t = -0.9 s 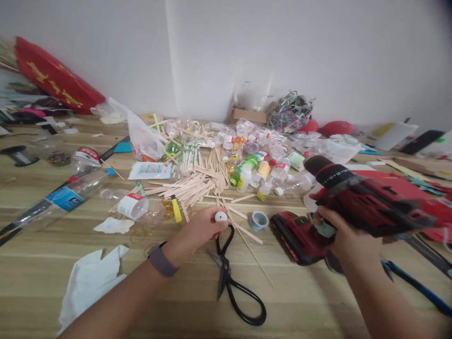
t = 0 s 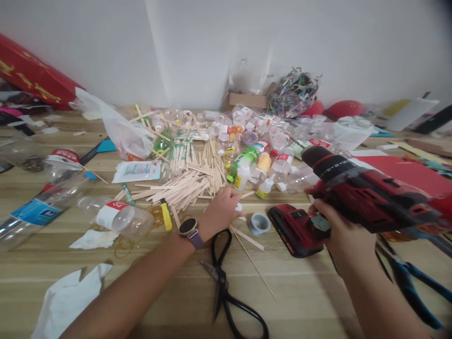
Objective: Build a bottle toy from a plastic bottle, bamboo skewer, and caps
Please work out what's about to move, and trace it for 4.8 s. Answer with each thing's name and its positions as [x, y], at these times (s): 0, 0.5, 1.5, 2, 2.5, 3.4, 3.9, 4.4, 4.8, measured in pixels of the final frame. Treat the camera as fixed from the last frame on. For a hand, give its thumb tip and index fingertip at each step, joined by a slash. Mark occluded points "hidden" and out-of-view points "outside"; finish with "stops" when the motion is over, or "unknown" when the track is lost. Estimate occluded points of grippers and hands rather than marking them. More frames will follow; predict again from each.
red and black cordless drill: [345, 201] [326, 203] stops
black scissors: [224, 285] [224, 285] [219, 276] [240, 267] [252, 234] [222, 261] [219, 264] [231, 249] [227, 262]
clear plastic bottle with red and white label: [116, 217] [116, 217] [142, 223] [160, 227] [182, 258] [186, 268] [185, 273] stops
left hand: [241, 213]/[241, 206] [150, 233]/[149, 227] unknown
right hand: [319, 197]/[315, 204] [310, 264]/[312, 257] [222, 279]/[229, 285] [229, 265]/[239, 253] [233, 233]/[238, 241] [228, 246]/[217, 247] [229, 249]/[219, 250] [212, 253]/[222, 282] [221, 244]/[222, 264]

